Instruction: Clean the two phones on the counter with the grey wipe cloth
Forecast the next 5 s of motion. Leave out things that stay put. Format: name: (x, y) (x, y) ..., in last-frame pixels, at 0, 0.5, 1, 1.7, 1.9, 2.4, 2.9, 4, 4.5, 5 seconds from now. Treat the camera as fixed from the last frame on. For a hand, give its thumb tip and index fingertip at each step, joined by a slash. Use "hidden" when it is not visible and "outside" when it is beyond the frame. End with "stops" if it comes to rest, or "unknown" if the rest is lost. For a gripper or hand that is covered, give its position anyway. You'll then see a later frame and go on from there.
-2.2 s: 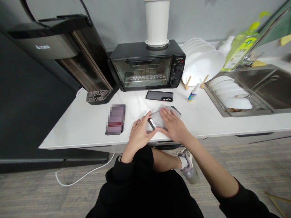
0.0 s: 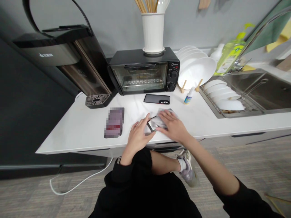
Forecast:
grey wipe cloth: (162, 120) (164, 121) (156, 125) (156, 122) (169, 117) (168, 118) (170, 116) (163, 122) (188, 114) (185, 117)
left hand: (153, 132)/(150, 113) (153, 132)/(150, 114) (151, 133)/(150, 114) (152, 132)/(150, 114) (154, 132)/(151, 114) (154, 132)/(150, 114) (154, 132)/(150, 113) (153, 130)/(147, 117) (155, 130)/(150, 119) (153, 127)/(150, 119)
right hand: (156, 130)/(158, 115) (157, 135)/(160, 117) (153, 144)/(155, 122) (152, 135)/(154, 118) (159, 130)/(166, 113) (161, 130)/(166, 114) (162, 127)/(168, 111) (167, 130)/(162, 121) (192, 110)/(186, 112) (191, 111)/(188, 116)

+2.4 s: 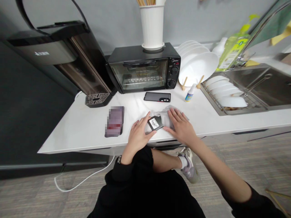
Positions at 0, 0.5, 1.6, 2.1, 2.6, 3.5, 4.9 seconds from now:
grey wipe cloth: (168, 116) (170, 114) (164, 120) (189, 111) (186, 115) (185, 116) (173, 115)
left hand: (154, 131)/(151, 112) (155, 130)/(151, 112) (154, 129)/(147, 115) (156, 129)/(150, 117) (154, 126)/(151, 118) (153, 126)/(150, 117) (154, 127)/(154, 125)
right hand: (162, 129)/(167, 112) (163, 125)/(169, 109) (168, 128)/(162, 119) (193, 108)/(187, 110) (192, 109)/(189, 114) (192, 105)/(189, 110) (164, 121)/(166, 107)

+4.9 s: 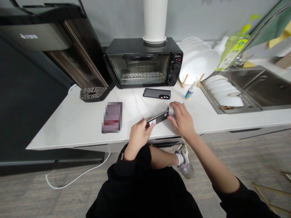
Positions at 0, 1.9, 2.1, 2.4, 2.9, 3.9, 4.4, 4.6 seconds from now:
dark grey phone with white sticker: (158, 119) (162, 114) (159, 117) (163, 114) (164, 114) (163, 116) (161, 115) (160, 117)
grey wipe cloth: (173, 112) (150, 125) (171, 113) (151, 124) (150, 122) (147, 120) (145, 124) (171, 110)
left hand: (153, 124)/(153, 122) (151, 124)/(149, 125) (154, 124)/(149, 128) (151, 127)/(149, 130) (149, 127)/(148, 130) (146, 127)/(147, 131) (149, 127)/(148, 133) (152, 123)/(152, 127)
right hand: (165, 118)/(167, 104) (143, 139)/(144, 117) (159, 122)/(164, 106) (145, 135)/(146, 117) (145, 135)/(146, 118) (147, 130)/(144, 120) (140, 133)/(142, 118) (159, 115)/(164, 107)

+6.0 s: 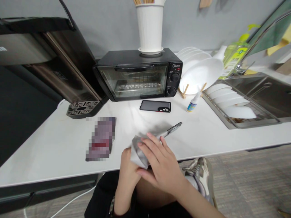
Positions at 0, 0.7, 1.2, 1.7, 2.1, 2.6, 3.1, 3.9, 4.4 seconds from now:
grey wipe cloth: (142, 150) (173, 130) (156, 143) (141, 152) (154, 146) (154, 142) (134, 158) (154, 142) (160, 135)
left hand: (148, 150)/(149, 154) (151, 145)/(153, 145) (149, 147)/(151, 150) (147, 149)/(147, 156) (148, 147)/(150, 152) (148, 147)/(151, 150) unknown
right hand: (140, 168)/(139, 144) (162, 142)/(168, 122) (154, 153)/(156, 130) (142, 169)/(141, 141) (153, 156)/(156, 131) (154, 133)/(155, 130) (131, 148)/(137, 149) (133, 148)/(136, 144) (148, 130)/(149, 133)

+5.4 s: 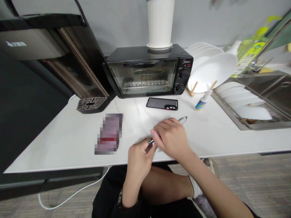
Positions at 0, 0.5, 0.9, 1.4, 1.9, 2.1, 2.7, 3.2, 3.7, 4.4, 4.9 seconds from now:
dark grey phone with white sticker: (165, 134) (170, 133) (161, 137) (161, 139) (159, 140) (160, 140) (162, 139) (169, 134) (171, 136) (171, 135) (178, 121)
grey wipe cloth: (166, 136) (165, 135) (174, 126) (176, 132) (163, 142) (177, 136) (179, 134) (151, 150) (150, 151) (151, 163) (182, 128)
left hand: (153, 143)/(154, 152) (147, 146)/(150, 152) (156, 143)/(157, 146) (157, 143)/(160, 143) (152, 145)/(158, 146) (158, 143)/(162, 139) (158, 144)/(162, 140) (149, 145)/(154, 152) (152, 146)/(156, 151) (152, 151)/(154, 157) (176, 124)/(179, 119)
right hand: (152, 129)/(157, 135) (135, 144)/(141, 147) (167, 121)/(164, 127) (174, 115)/(171, 120) (162, 122)/(160, 126) (176, 116)/(171, 118) (177, 117)/(171, 119) (146, 135)/(147, 131) (151, 138)/(153, 143) (146, 143)/(145, 142) (193, 107)/(172, 112)

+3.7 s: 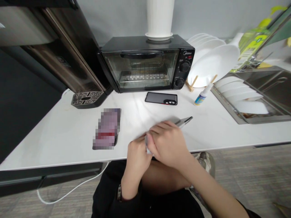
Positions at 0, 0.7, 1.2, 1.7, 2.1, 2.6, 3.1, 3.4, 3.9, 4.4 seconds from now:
dark grey phone with white sticker: (170, 130) (171, 129) (179, 115) hidden hidden hidden hidden hidden hidden hidden
grey wipe cloth: (150, 145) (151, 156) (183, 122) (168, 126) (162, 126) (165, 130) (164, 125) (167, 118) (175, 125) hidden
left hand: (151, 140)/(155, 145) (151, 145)/(154, 151) (177, 118)/(180, 112) (171, 125)/(176, 124) (172, 125)/(171, 124) (172, 124)/(171, 123) unknown
right hand: (151, 132)/(153, 137) (146, 137)/(144, 137) (195, 100)/(172, 106) (164, 96)/(161, 113) (163, 103)/(166, 114) (158, 107)/(164, 113) (158, 109)/(157, 110) (165, 97)/(175, 109) (156, 102)/(164, 114) (155, 107)/(157, 109)

